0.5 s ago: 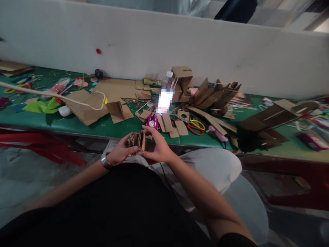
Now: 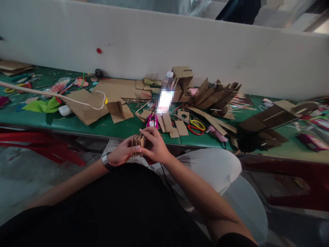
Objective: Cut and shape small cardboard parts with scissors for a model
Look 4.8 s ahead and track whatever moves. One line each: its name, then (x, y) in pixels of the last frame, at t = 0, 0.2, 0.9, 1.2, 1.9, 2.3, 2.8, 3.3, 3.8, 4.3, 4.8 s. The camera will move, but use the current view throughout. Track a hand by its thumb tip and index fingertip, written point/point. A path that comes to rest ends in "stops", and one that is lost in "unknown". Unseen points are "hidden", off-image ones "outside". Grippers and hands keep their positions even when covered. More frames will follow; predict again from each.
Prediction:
small brown cardboard squares: (138, 143) (138, 144) (139, 150) (139, 151) (138, 154) (141, 140) (135, 128) (130, 126) (133, 126) (131, 124) (133, 126)
left hand: (142, 147)/(144, 137) (141, 144)/(144, 139) (143, 147)/(144, 144) (143, 148)/(144, 146) (140, 157)/(145, 151) (133, 147)/(143, 136) (135, 134)/(135, 125) (127, 123)/(131, 123) (129, 119)/(134, 123) (126, 116)/(130, 122) (127, 123)/(130, 119)
right hand: (138, 151)/(139, 130) (137, 154)/(138, 131) (134, 167)/(133, 137) (134, 168)/(133, 136) (140, 160)/(133, 145) (142, 146)/(142, 136) (140, 130)/(136, 126) (136, 121)/(133, 122) (137, 118)/(136, 123) (131, 123)/(133, 121) (134, 131)/(134, 122)

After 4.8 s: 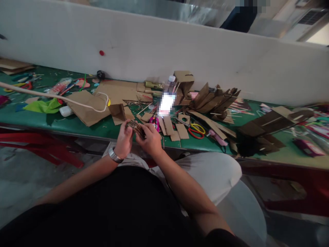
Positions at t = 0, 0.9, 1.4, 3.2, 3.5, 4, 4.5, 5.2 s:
small brown cardboard squares: (135, 128) (135, 142) (137, 142) (117, 130) (121, 148) (133, 155) (136, 142) (133, 123)
left hand: (129, 126)/(132, 121) (136, 138)/(137, 136) (136, 136)/(138, 137) (127, 131)/(124, 121) (120, 165)/(134, 141) (139, 169)/(145, 148) (145, 149)/(143, 133) (140, 127)/(133, 112)
right hand: (136, 134)/(136, 124) (132, 156)/(131, 129) (130, 158)/(130, 130) (130, 158)/(140, 132) (132, 147)/(139, 120) (148, 139)/(142, 123) (143, 140)/(139, 131) (145, 136)/(143, 129)

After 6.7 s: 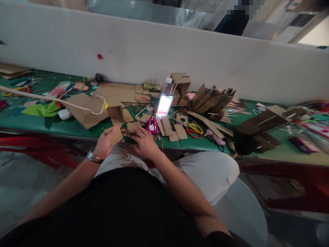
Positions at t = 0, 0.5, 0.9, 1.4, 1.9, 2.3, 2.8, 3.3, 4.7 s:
small brown cardboard squares: (115, 135) (115, 135) (117, 136) (116, 136) (116, 136) (117, 139) (124, 145) (126, 147) (148, 108)
left hand: (118, 129)/(120, 126) (117, 128)/(120, 127) (119, 129)/(122, 128) (118, 130)/(121, 129) (119, 131)/(123, 129) (122, 133)/(125, 132) (128, 137)/(131, 139) (133, 139)/(133, 141) (143, 97)/(153, 106)
right hand: (132, 145)/(130, 136) (133, 141)/(131, 130) (137, 134)/(134, 128) (138, 134)/(137, 131) (141, 132)/(140, 129) (136, 136)/(137, 124) (133, 139)/(129, 135) (135, 141)/(131, 138) (186, 122)/(182, 118)

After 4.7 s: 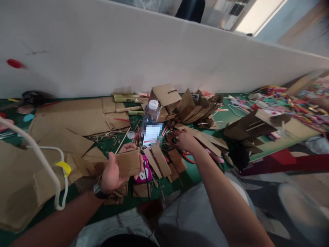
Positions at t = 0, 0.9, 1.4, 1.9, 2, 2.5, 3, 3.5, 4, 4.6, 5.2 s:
small brown cardboard squares: (129, 163) (131, 162) (129, 159) (127, 156) (127, 156) (127, 156) (127, 155) (132, 165) (133, 169) stops
scissors with red and yellow handles: (188, 155) (185, 149) (183, 148) (188, 147) (189, 147) (208, 134) (160, 181) (153, 181) (153, 186) stops
left hand: (114, 150)/(135, 149) (133, 159)/(134, 149) unknown
right hand: (177, 140)/(170, 135) (191, 153)/(188, 144) (188, 152)/(184, 141) (191, 150)/(187, 140) (191, 150)/(188, 140) (204, 140)/(210, 127) (158, 185)/(151, 171) (156, 191)/(148, 173) (154, 196)/(145, 178) stops

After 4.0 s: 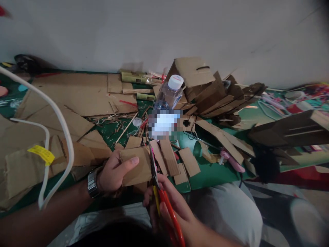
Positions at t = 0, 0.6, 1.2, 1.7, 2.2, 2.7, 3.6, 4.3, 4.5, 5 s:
small brown cardboard squares: (137, 165) (136, 165) (136, 164) (139, 174) (138, 172) (140, 174) (137, 164) (138, 170) (137, 167) (136, 165)
left hand: (142, 157)/(144, 158) (141, 155)/(143, 158) (140, 155)/(140, 155) (145, 165)/(151, 171) (145, 163)/(149, 166) (146, 165)/(151, 167) (142, 156)/(149, 158) (145, 161)/(150, 161) (143, 159)/(149, 161) (141, 155)/(146, 157)
right hand: (161, 205)/(149, 177) (159, 204)/(150, 177) (158, 201)/(150, 173) (161, 201)/(150, 174) (159, 199)/(147, 175) (159, 197)/(147, 177) (159, 201)/(150, 174) (156, 197)/(148, 174) (160, 200)/(151, 173) (156, 202)/(148, 174)

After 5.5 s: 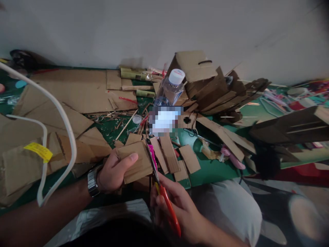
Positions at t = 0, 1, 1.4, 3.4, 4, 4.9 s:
small brown cardboard squares: (136, 161) (140, 170) (140, 168) (136, 165) (139, 186) hidden
scissors with red and yellow handles: (160, 187) (162, 188) (161, 186) (202, 155) (201, 153) (199, 158)
left hand: (140, 152)/(142, 151) (148, 161)/(152, 172) (146, 158)/(152, 163) (141, 155)/(142, 151) (148, 184)/(144, 181) unknown
right hand: (154, 198)/(147, 171) (163, 197)/(151, 170) (158, 192)/(149, 169) (202, 161)/(196, 149) (200, 148)/(198, 142) (117, 178)/(113, 162)

